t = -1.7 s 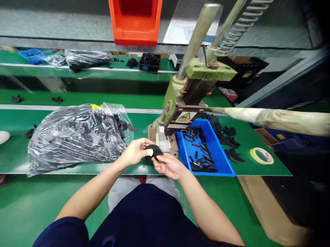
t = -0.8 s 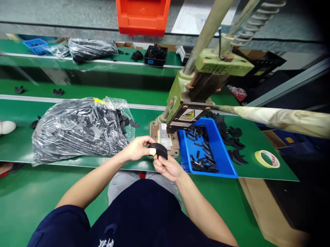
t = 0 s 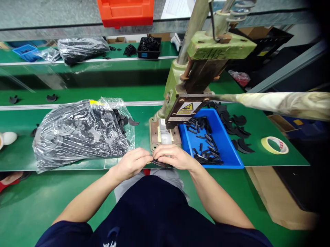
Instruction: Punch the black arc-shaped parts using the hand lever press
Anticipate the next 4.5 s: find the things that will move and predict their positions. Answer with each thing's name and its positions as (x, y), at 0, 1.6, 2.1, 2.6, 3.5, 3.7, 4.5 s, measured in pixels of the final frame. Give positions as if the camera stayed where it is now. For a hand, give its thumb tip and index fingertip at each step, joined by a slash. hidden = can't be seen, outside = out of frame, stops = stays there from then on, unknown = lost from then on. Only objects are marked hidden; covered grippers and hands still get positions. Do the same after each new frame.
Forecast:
black arc-shaped part: (160, 162) (85, 91) stops
left hand: (148, 161)/(155, 160) (96, 81)/(96, 82) (137, 123)/(135, 121) (134, 125)/(133, 124) (139, 134)/(138, 133) (139, 134)/(138, 133) (143, 134)/(143, 132)

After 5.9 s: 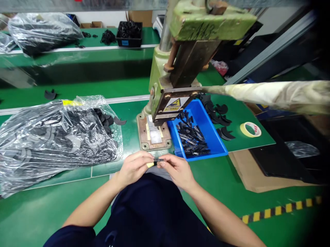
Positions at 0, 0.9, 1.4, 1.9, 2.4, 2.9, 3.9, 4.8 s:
press lever with taped handle: (268, 94) (268, 94) outside (209, 131) stops
black arc-shaped part: (120, 121) (120, 121) (120, 121) (120, 121) (121, 123) (129, 127) (146, 129) (148, 131)
small black plastic strip: (157, 162) (150, 128) (153, 127) (155, 127) hidden hidden hidden hidden
left hand: (150, 164)/(155, 162) (147, 129)/(148, 129) (145, 132)/(153, 129) (146, 133)/(154, 131) (120, 122)/(114, 122) (123, 132)/(127, 132) (154, 130)/(145, 128) (150, 131)/(147, 130)
right hand: (159, 162)/(157, 160) (195, 150)/(189, 147) unknown

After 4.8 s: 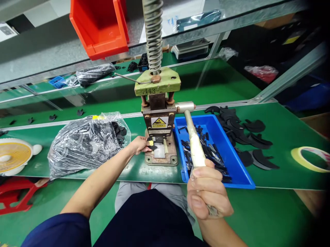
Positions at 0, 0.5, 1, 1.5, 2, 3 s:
left hand: (154, 144)/(152, 144) (153, 144)/(153, 141) (155, 144)/(151, 140) (156, 138)/(149, 141) (124, 134)/(124, 133) (135, 145)/(131, 143)

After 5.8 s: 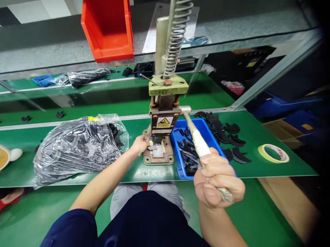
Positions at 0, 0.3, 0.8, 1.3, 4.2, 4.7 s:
press lever with taped handle: (201, 145) (228, 133) (233, 119) stops
black arc-shaped part: hidden (147, 142) (145, 155) (146, 164) (85, 113) (85, 113)
right hand: (206, 182)/(210, 183) (217, 157)/(266, 133) (150, 158)/(148, 164) (146, 170)/(145, 172) unknown

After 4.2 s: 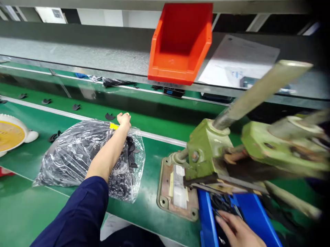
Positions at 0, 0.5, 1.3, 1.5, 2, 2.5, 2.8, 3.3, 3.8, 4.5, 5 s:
press lever with taped handle: (291, 199) (291, 199) (291, 199) (291, 199) (291, 199) (291, 199) (291, 199) (291, 199) outside (262, 234) (255, 229)
small black plastic strip: hidden (200, 234) outside outside (186, 238) outside (183, 208) (179, 180) hidden hidden hidden
left hand: (128, 112)/(127, 110) (197, 240)/(200, 226) outside/(192, 244) outside/(191, 244) (183, 243)/(188, 244) (183, 242)/(194, 246) (178, 206)/(179, 208) (175, 182)/(177, 182) (176, 187)/(180, 185) (152, 172)/(156, 169) (134, 165)/(138, 168)

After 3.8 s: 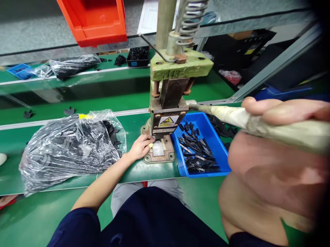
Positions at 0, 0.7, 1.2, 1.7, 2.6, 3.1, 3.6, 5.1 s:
press lever with taped handle: (253, 121) (202, 147) (202, 146) (202, 146) hidden hidden (204, 147) (201, 145)
black arc-shaped part: hidden hidden hidden (134, 141) (153, 142) (153, 143) (152, 143) (144, 144)
left hand: (152, 144)/(156, 142) (132, 142)/(136, 139) (116, 143)/(120, 144) (135, 139)/(131, 132) (156, 140)/(149, 138) (155, 140)/(149, 140) (152, 140)/(149, 137) (112, 140)/(116, 141)

